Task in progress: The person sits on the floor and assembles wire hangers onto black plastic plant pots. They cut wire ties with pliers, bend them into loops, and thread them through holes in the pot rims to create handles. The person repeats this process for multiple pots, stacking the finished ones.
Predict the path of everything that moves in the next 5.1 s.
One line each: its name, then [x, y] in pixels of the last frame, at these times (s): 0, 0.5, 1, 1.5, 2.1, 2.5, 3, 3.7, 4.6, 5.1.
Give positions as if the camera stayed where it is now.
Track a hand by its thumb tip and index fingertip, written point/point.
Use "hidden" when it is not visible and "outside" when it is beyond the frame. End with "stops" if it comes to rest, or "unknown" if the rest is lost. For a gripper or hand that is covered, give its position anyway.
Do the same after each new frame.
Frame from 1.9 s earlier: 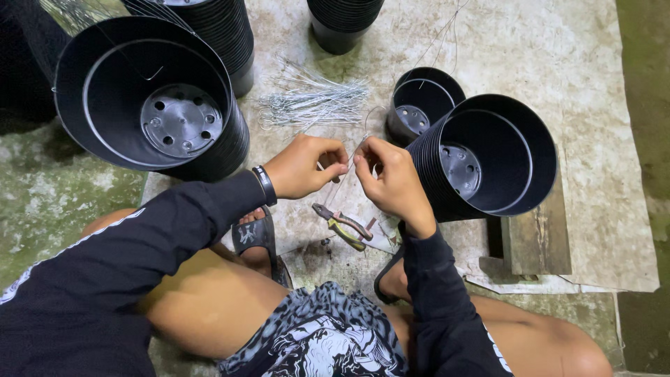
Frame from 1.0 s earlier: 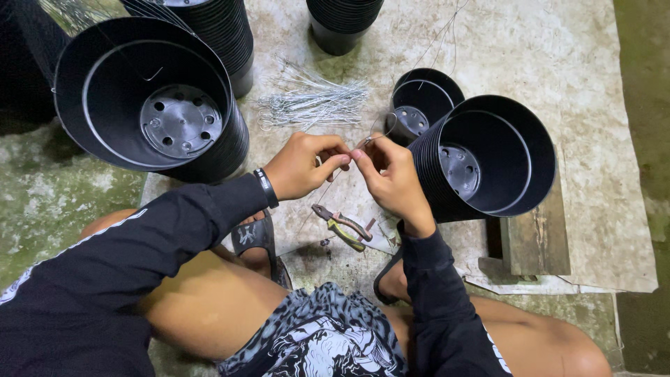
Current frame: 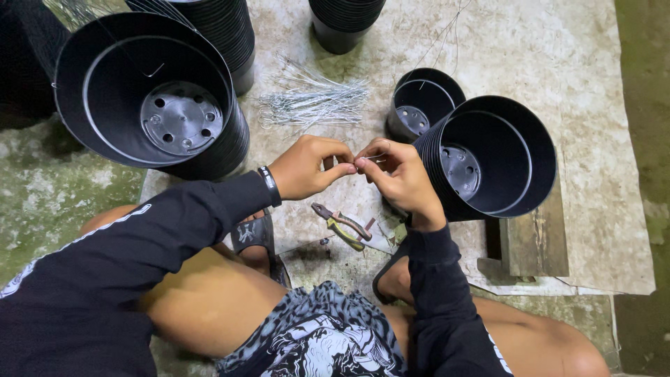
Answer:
three-strand wire hanger: [355, 164] [354, 168] [351, 165] [352, 163] [339, 151] [341, 151] [347, 156] [348, 160] [463, 151] [454, 120]
left hand: [354, 171]/[349, 166] [350, 175]/[346, 172] [348, 169]/[344, 166] [347, 171]/[348, 165] [338, 141]/[341, 138] [340, 144]/[338, 144] [345, 161]/[342, 160] [342, 159]/[345, 159] [282, 129]/[267, 145] [293, 118]/[274, 112]
right hand: [360, 163]/[359, 163] [359, 163]/[364, 169] [354, 161]/[354, 162] [355, 160]/[356, 159] [344, 165]/[341, 151] [362, 161]/[361, 158] [352, 153]/[353, 146] [354, 143]/[353, 145] [489, 146]/[487, 156] [519, 112]/[511, 117]

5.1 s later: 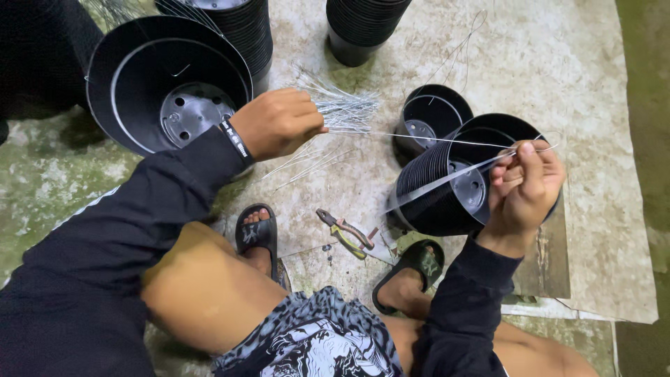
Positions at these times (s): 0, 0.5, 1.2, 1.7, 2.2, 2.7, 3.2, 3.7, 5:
three-strand wire hanger: [471, 147] [421, 154] [344, 137] [339, 146] [343, 149] [326, 114] [305, 90] [302, 99] [609, 187]
left hand: [324, 134]/[308, 128] [313, 132]/[305, 127] [345, 130]/[347, 122] [348, 132]/[348, 124] [352, 135]/[349, 131] [332, 96]/[328, 95] [312, 63]/[307, 65] [307, 58]/[300, 64] [450, 196]/[481, 189]
right hand: [530, 143]/[522, 147] [447, 152]/[445, 155] [353, 141]/[351, 124] [338, 165]/[346, 151] [340, 164]/[346, 160] [366, 174]/[358, 169] [372, 193]/[372, 192] [366, 190]/[371, 188] [614, 182]/[611, 186]

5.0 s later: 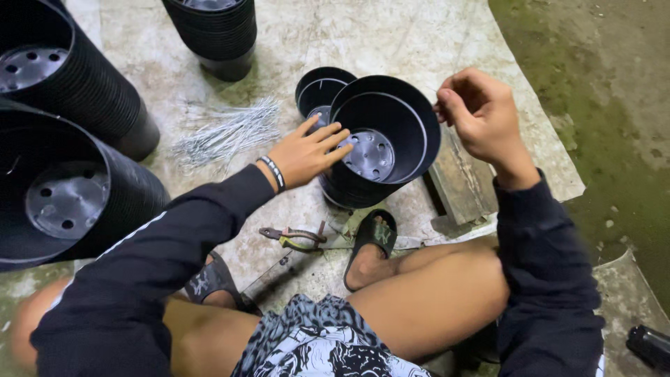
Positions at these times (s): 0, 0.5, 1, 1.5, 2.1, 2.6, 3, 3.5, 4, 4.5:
black plastic plant pot: [383, 131] [386, 137] [367, 104] [252, 189] [256, 187] [249, 184] [252, 177] [276, 167] [273, 169] [254, 171]
three-strand wire hanger: [440, 99] [446, 73] [419, 40] outside outside [257, 9] [264, 31] [287, 55] [289, 54] [237, 50]
left hand: [331, 165]/[351, 147] [345, 171]/[348, 169] [343, 206]/[358, 196] [288, 310]/[301, 271] [50, 127]/[27, 99] [138, 109]/[148, 106] [183, 124]/[191, 122] [233, 109]/[239, 109] [229, 110]/[235, 109] [189, 112]/[195, 109]
right hand: [441, 93]/[441, 98] [435, 96]/[437, 101] [474, 10]/[478, 24] [349, 37]/[356, 48] [322, 117]/[335, 119] [357, 118]/[357, 117] [363, 140]/[363, 137] [365, 140]/[362, 137] [360, 141]/[361, 139] [339, 136]/[339, 131]

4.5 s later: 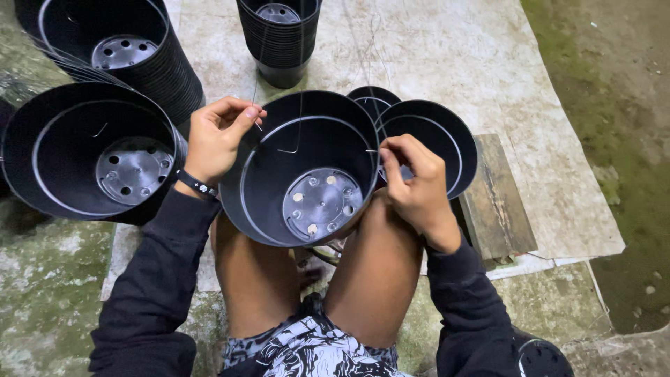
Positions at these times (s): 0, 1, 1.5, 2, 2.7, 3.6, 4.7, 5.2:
black plastic plant pot: [300, 170] [264, 185] [259, 187] [256, 183] [262, 161] [277, 196] [263, 194] [253, 193]
three-strand wire hanger: [309, 63] [325, 66] [321, 66] [318, 70] [243, 30] [213, 61] [203, 77] [182, 86]
left hand: [255, 109]/[259, 108] [215, 142]/[216, 139] [214, 141]/[213, 138] [202, 137]/[205, 136] [175, 106]/[176, 104] [229, 142]/[225, 137] [227, 195]/[230, 168] [225, 204]/[217, 188]
right hand: [384, 150]/[385, 145] [330, 150]/[345, 137] [322, 148]/[333, 146] [323, 133]/[342, 134] [234, 218]/[218, 202] [330, 171]/[335, 163] [322, 191]/[323, 181] [247, 223]/[255, 199]

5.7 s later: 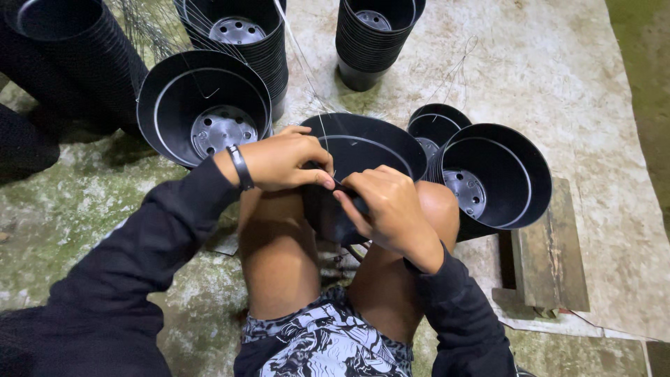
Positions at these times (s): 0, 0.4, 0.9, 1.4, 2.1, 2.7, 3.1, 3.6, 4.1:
black plastic plant pot: [359, 176] [361, 178] [354, 177] [338, 179] [340, 178] [341, 179] [342, 176] [343, 175] [393, 73]
three-strand wire hanger: [307, 73] [309, 72] [302, 64] [320, 55] [316, 64] [317, 65] [301, 67] [263, 59] [355, 12]
left hand: [331, 188]/[325, 180] [335, 188]/[334, 185] [337, 186]/[338, 166] [336, 185]/[328, 179] [332, 188]/[326, 182] [317, 186]/[321, 175] [319, 187]/[338, 173] [324, 186]/[321, 180] [344, 97]/[335, 94]
right hand: [337, 196]/[346, 189] [343, 196]/[352, 190] [326, 164]/[330, 149] [339, 147]/[342, 150] [336, 167]/[340, 161] [331, 162]/[334, 157] [357, 216]/[356, 183] [373, 211]/[382, 199] [377, 148]/[376, 142]

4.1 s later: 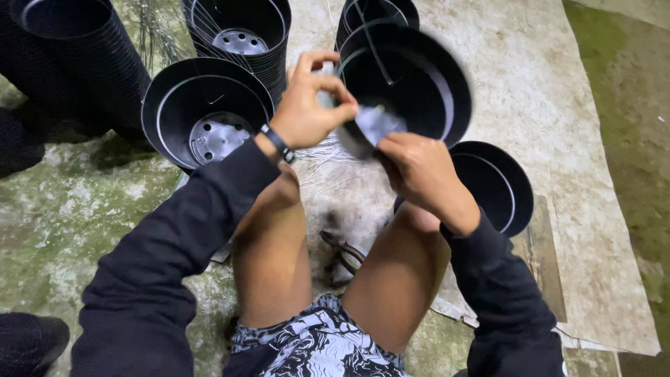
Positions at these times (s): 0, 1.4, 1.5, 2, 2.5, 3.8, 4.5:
black plastic plant pot: [401, 92] [385, 138] [389, 155] [403, 201] [364, 248] [376, 145] [374, 167]
three-strand wire hanger: [368, 37] [376, 61] [379, 65] [380, 85] [546, 119] [502, 65] [458, 91]
left hand: [353, 112]/[345, 109] [328, 115]/[325, 107] [332, 131]/[329, 124] [348, 133]/[360, 130] [364, 152]/[380, 160] [381, 161]/[341, 150] [385, 190]/[377, 179]
right hand: [384, 160]/[383, 154] [429, 121]/[445, 100] [432, 125]/[446, 109] [419, 132]/[416, 128] [392, 158]/[383, 158] [420, 159]/[420, 139] [400, 170]/[397, 172]

